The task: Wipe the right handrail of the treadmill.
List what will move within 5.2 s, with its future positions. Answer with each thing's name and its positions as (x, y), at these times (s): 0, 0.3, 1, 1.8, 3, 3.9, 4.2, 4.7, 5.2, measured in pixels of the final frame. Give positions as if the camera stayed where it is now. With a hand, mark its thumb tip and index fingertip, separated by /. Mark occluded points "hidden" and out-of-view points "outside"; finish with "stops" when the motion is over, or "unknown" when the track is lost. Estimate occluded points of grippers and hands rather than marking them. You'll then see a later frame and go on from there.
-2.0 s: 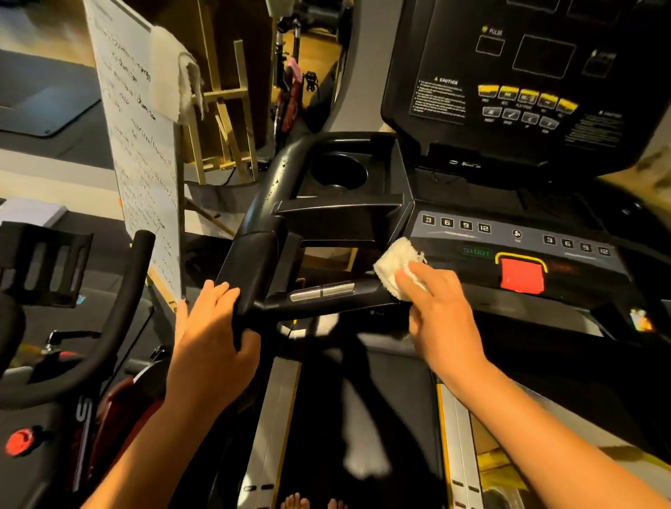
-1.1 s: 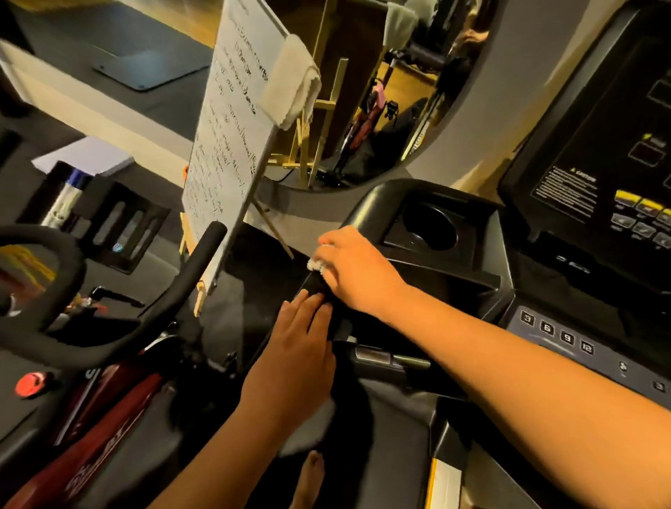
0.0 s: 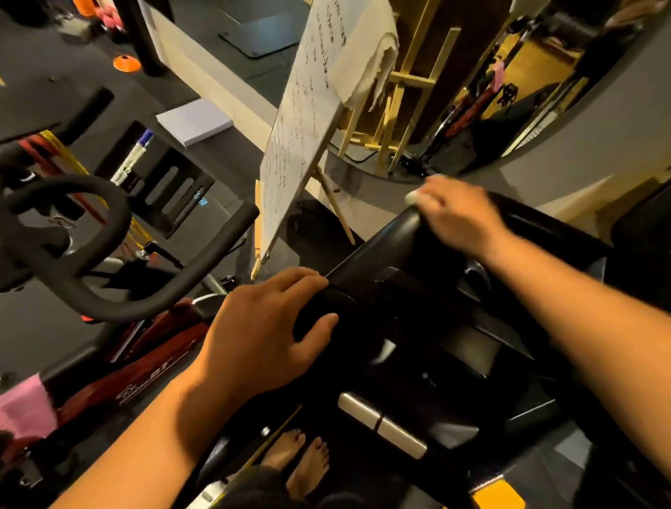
small white cleaning cloth: (414, 197) (352, 250) (382, 211) (310, 299) (576, 223) (518, 288) (438, 242) (456, 268) (530, 232)
left hand: (337, 317)/(332, 285) (337, 277)/(341, 258) (294, 285)/(308, 286) (267, 289)/(283, 289) (435, 236)/(443, 205) (437, 234)/(438, 210) (430, 213)/(436, 214) (430, 210)/(439, 217) (428, 211)/(431, 221)
right hand: (416, 194)/(414, 209) (381, 239)/(361, 231) (382, 199)/(389, 210) (306, 288)/(323, 296) (570, 259)/(598, 228) (515, 305)/(517, 290) (426, 248)/(420, 267) (445, 265)/(442, 271) (526, 228)/(525, 211)

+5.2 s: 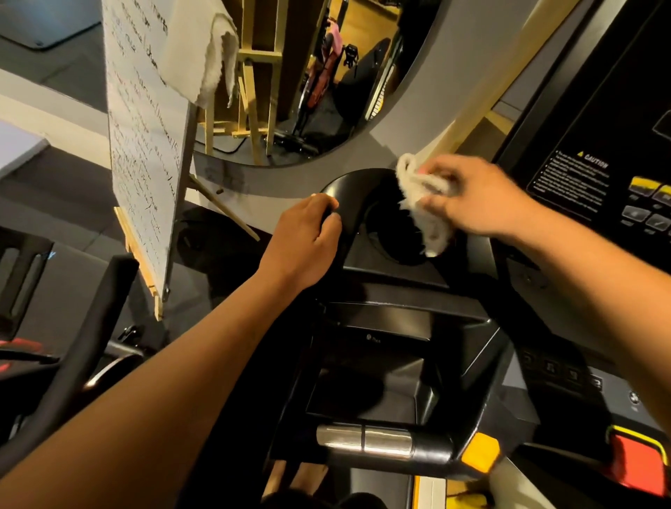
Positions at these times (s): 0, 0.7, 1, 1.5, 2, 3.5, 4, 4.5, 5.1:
small white cleaning cloth: (426, 204) (387, 250) (376, 239) (401, 249) (430, 237) (386, 260) (418, 283) (360, 276) (475, 220)
left hand: (333, 211)/(338, 218) (336, 212)/(339, 203) (338, 213)/(339, 203) (338, 213)/(339, 204) (404, 225)/(402, 201) (393, 254)/(395, 237) (339, 237)/(343, 218) (331, 227)/(338, 213) (331, 225)/(337, 214)
right hand: (422, 201)/(416, 185) (401, 256)/(391, 264) (395, 245)/(385, 244) (380, 237)/(396, 259) (413, 233)/(397, 201) (389, 276)/(383, 263) (445, 281)/(429, 296) (378, 274)/(352, 284) (467, 200)/(473, 186)

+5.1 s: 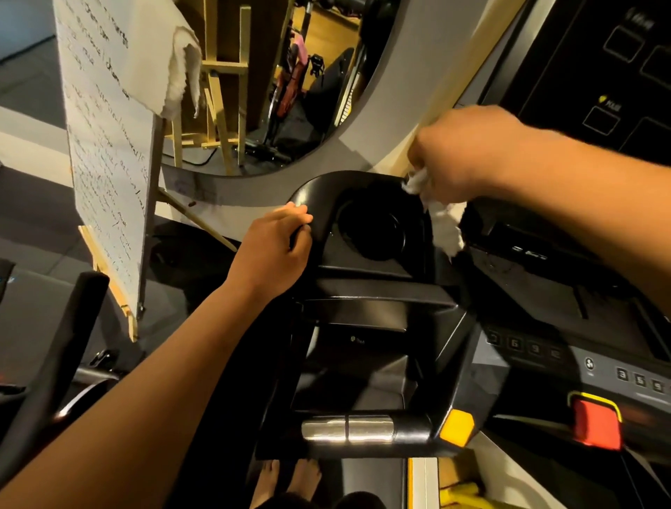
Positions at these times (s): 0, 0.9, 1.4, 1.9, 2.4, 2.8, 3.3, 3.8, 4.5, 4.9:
small white cleaning cloth: (438, 213) (408, 218) (467, 261) (582, 282) (516, 267) (544, 282) (531, 273) (541, 288) (488, 265) (532, 284)
left hand: (304, 227)/(310, 216) (311, 232)/(316, 216) (480, 280)/(475, 255) (525, 267)/(522, 267) (460, 267)/(459, 254) (457, 284)/(471, 265) (461, 283)/(470, 265) (463, 289)/(466, 267) (397, 260)/(381, 254) (390, 252)/(376, 242)
right hand: (430, 195)/(433, 182) (427, 218)/(416, 209) (486, 278)/(479, 256) (617, 281)/(652, 245) (518, 280)/(508, 261) (555, 296)/(537, 282) (548, 291)/(530, 274) (549, 301)/(536, 299) (499, 278)/(481, 268) (535, 293)/(522, 281)

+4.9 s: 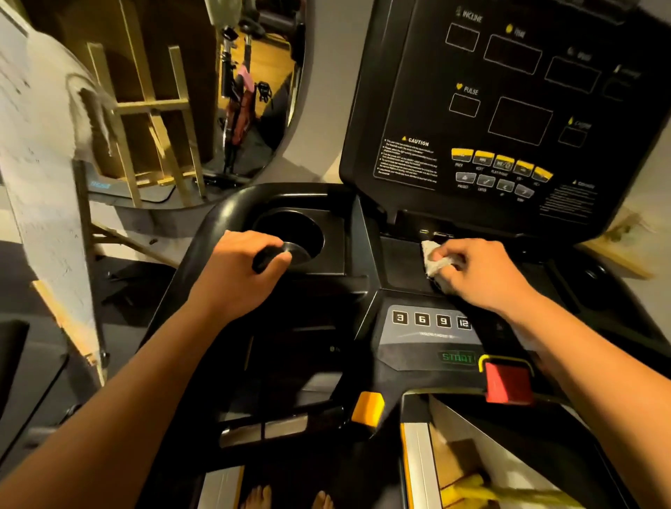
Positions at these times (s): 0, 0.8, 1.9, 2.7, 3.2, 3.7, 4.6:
small white cleaning cloth: (437, 261) (457, 270) (541, 272) (513, 269) (578, 281) (556, 280) (606, 315)
left hand: (288, 253)/(283, 246) (296, 265)/(295, 257) (499, 285)/(449, 289) (489, 273)/(455, 289) (495, 274)/(455, 283) (597, 305)/(569, 285) (593, 304)/(572, 276)
right hand: (441, 270)/(429, 261) (475, 289)/(458, 277) (556, 286)/(536, 279) (531, 278)/(510, 271) (588, 295)/(569, 273) (565, 272)/(552, 251) (613, 313)/(594, 315)

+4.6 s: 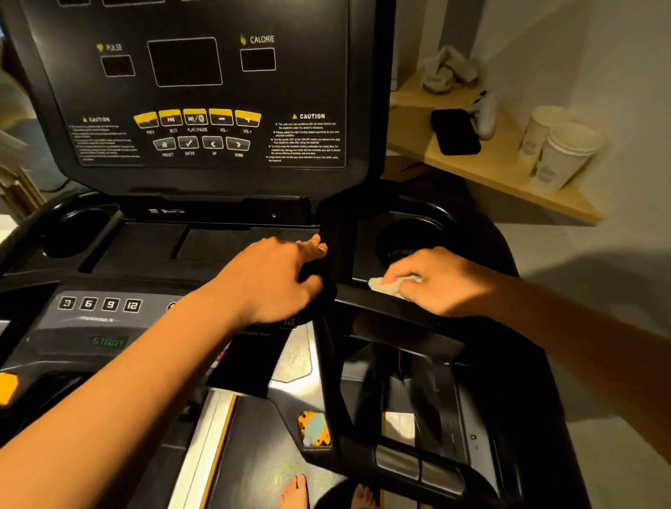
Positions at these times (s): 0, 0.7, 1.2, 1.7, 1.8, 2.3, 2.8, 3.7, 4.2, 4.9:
small white cleaning cloth: (391, 285) (523, 306) (445, 292) (384, 228) (389, 207) (456, 230) (486, 287) (518, 355) (483, 305) (434, 384)
left hand: (320, 273)/(331, 239) (409, 318)/(395, 293) (431, 317)/(423, 292) (431, 318)/(418, 299) (431, 319)/(418, 300) (430, 322)/(427, 310) (430, 325)/(425, 305) (415, 320)/(415, 288) (409, 368)/(412, 340) (402, 491)/(412, 473)
right hand: (396, 282)/(378, 287) (520, 317)/(508, 309) (464, 302)/(450, 308) (379, 217)/(372, 210) (395, 217)/(394, 208) (455, 197)/(457, 194) (488, 271)/(512, 281) (521, 366)/(529, 341) (481, 323)/(494, 288) (446, 414)/(457, 394)

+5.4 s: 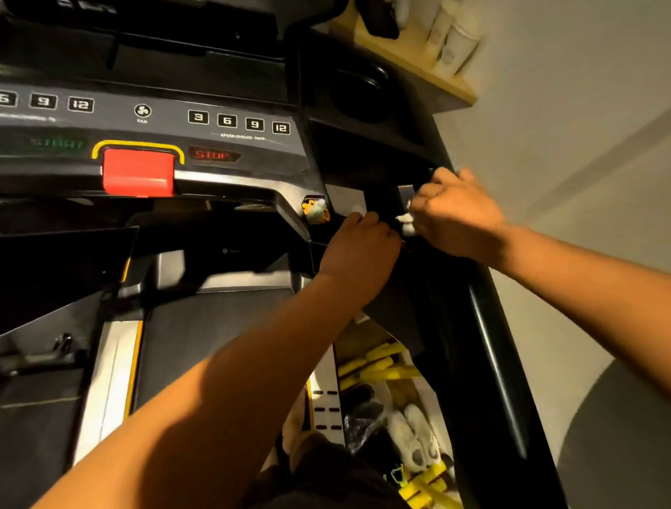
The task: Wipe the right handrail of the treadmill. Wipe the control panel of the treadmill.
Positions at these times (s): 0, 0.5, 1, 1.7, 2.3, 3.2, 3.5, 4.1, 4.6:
small white cleaning cloth: (407, 221) (426, 186) (473, 228) (477, 248) (536, 420) outside outside outside outside
left hand: (391, 246)/(392, 226) (387, 261)/(385, 246) (387, 327)/(401, 278) (509, 325)/(506, 280) (515, 378)/(515, 358) outside outside outside outside
right hand: (420, 220)/(424, 212) (435, 194)/(430, 182) (475, 229)/(467, 215) (486, 274)/(485, 250) (540, 428)/(529, 416) outside outside outside outside

